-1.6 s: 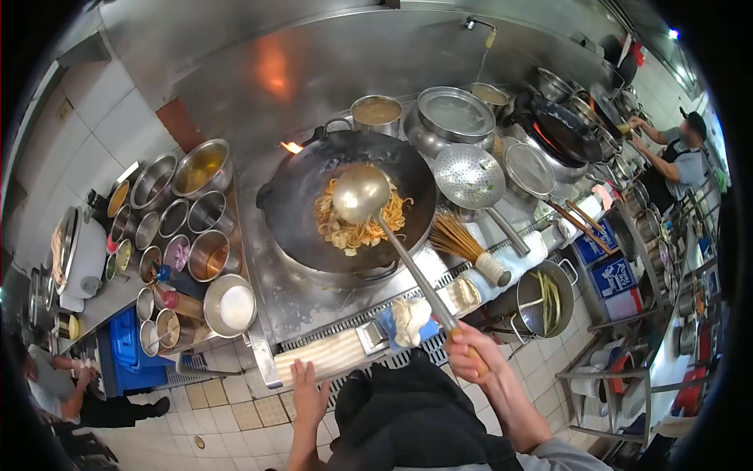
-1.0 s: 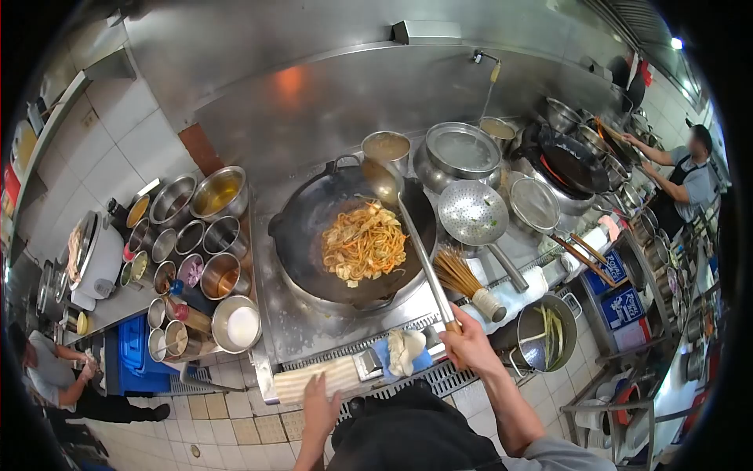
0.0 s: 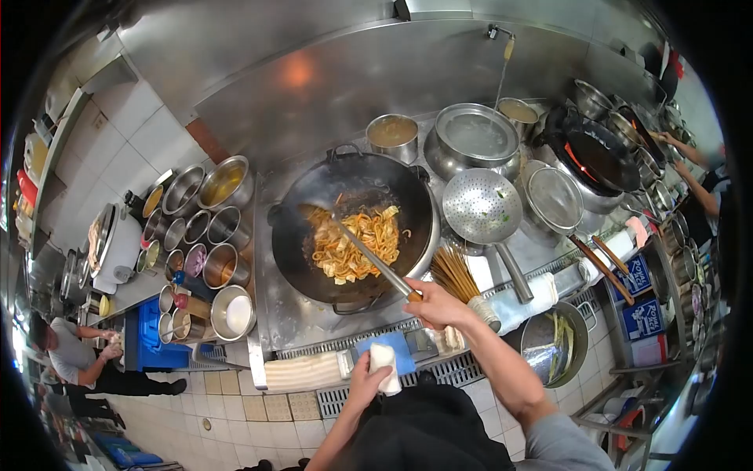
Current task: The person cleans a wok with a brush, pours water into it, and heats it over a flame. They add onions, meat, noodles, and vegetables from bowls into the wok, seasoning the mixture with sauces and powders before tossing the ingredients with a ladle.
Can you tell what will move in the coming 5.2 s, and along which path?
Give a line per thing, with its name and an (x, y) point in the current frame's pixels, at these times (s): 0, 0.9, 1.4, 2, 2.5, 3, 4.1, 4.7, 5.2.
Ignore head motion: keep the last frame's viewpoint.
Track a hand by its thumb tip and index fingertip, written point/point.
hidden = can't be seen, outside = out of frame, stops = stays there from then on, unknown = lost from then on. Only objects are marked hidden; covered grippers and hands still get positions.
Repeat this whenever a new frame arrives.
long-handled steel ladle: (360, 246) (394, 329) (377, 299) (388, 341) (377, 310) (381, 318) (354, 225) (380, 307) (373, 317)
large black wok: (353, 230) (349, 236) (348, 262) (346, 252) (341, 266) (342, 248) (334, 236) stops
small white cloth: (384, 366) (350, 327) (349, 377) (346, 344) (348, 375) (345, 337) (315, 406) (299, 409) (302, 407)
left hand: (388, 368)/(382, 351) (349, 317)/(350, 313) (349, 369)/(349, 361) (346, 336)/(347, 334) (350, 366)/(348, 359) (344, 329)/(345, 326) (318, 397)/(315, 390) (298, 399)/(296, 392) (304, 399)/(299, 391)
right hand: (408, 306)/(402, 275) (462, 424)/(466, 381) (438, 389)/(441, 346) (460, 426)/(462, 384) (440, 387)/(438, 343) (457, 408)/(456, 367) (375, 285)/(389, 263) (456, 386)/(451, 351) (440, 401)/(443, 363)

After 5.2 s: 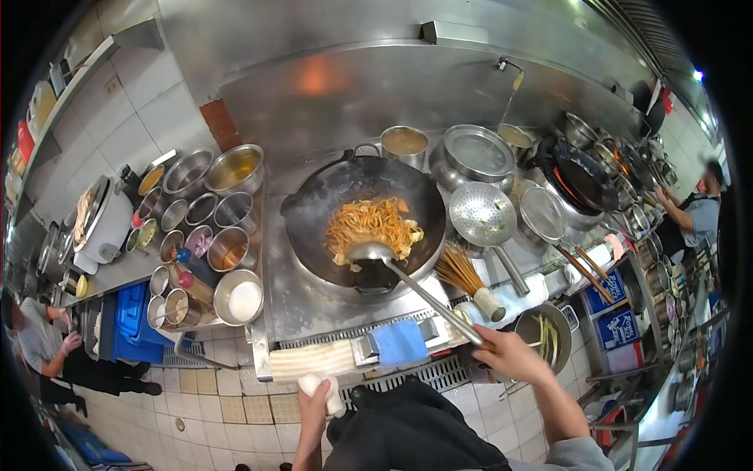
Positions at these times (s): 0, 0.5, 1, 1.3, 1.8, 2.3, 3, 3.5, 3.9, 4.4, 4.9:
long-handled steel ladle: (418, 288) (423, 289) (477, 279) (453, 244) (434, 237) (402, 252) (425, 275) (443, 284) (448, 325) (427, 278) (430, 285)
large black wok: (366, 223) (366, 223) (366, 223) (366, 223) (366, 223) (366, 223) (366, 223) (373, 221) (373, 234) (374, 257) (380, 253)
small white cloth: (322, 392) (316, 396) (317, 394) (324, 397) (318, 404) (329, 395) (348, 355) (368, 300) (370, 317) (369, 364) (372, 358)
left hand: (326, 383)/(318, 376) (320, 389)/(311, 382) (327, 386)/(311, 377) (336, 393)/(316, 380) (331, 401)/(311, 391) (341, 392)/(321, 380) (350, 348)/(347, 341) (352, 279)/(371, 290) (367, 307)/(370, 304) (371, 354)/(369, 348) (376, 352)/(375, 347)
right hand: (480, 360)/(479, 327) (493, 360)/(489, 328) (543, 335)/(538, 309) (484, 316)/(489, 290) (447, 300)/(450, 274) (470, 292)/(456, 267) (448, 359)/(449, 328) (479, 374)/(486, 341) (508, 407)/(508, 372) (480, 357)/(482, 325) (486, 356)/(485, 324)

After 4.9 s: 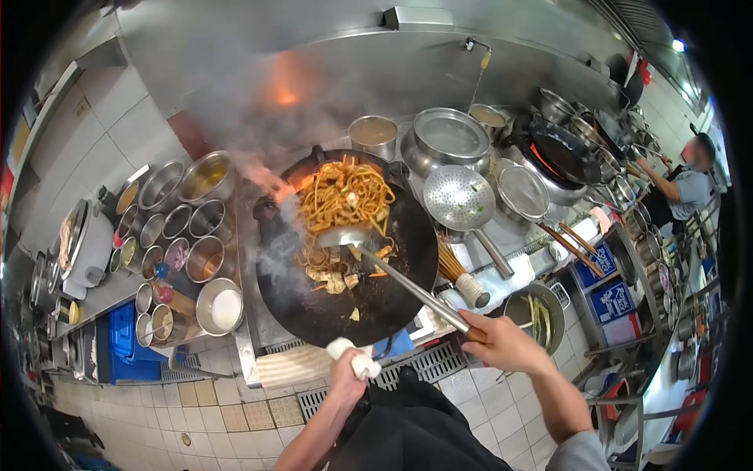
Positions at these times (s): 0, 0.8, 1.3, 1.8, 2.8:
long-handled steel ladle: (400, 278) (397, 276) (392, 251) (360, 215) (436, 287)
large black wok: (348, 248) (336, 219) stops
small white cloth: (354, 357) (339, 293) (335, 311) (324, 401) (302, 393)
left hand: (357, 350)/(356, 345) (343, 285)/(341, 286) (332, 298)/(338, 298) (323, 392)/(325, 388) (300, 382)/(304, 377)
right hand: (467, 348)/(463, 315) (463, 326)/(454, 297) (420, 322)/(423, 293) (386, 270)/(386, 247) (528, 358)/(518, 317)

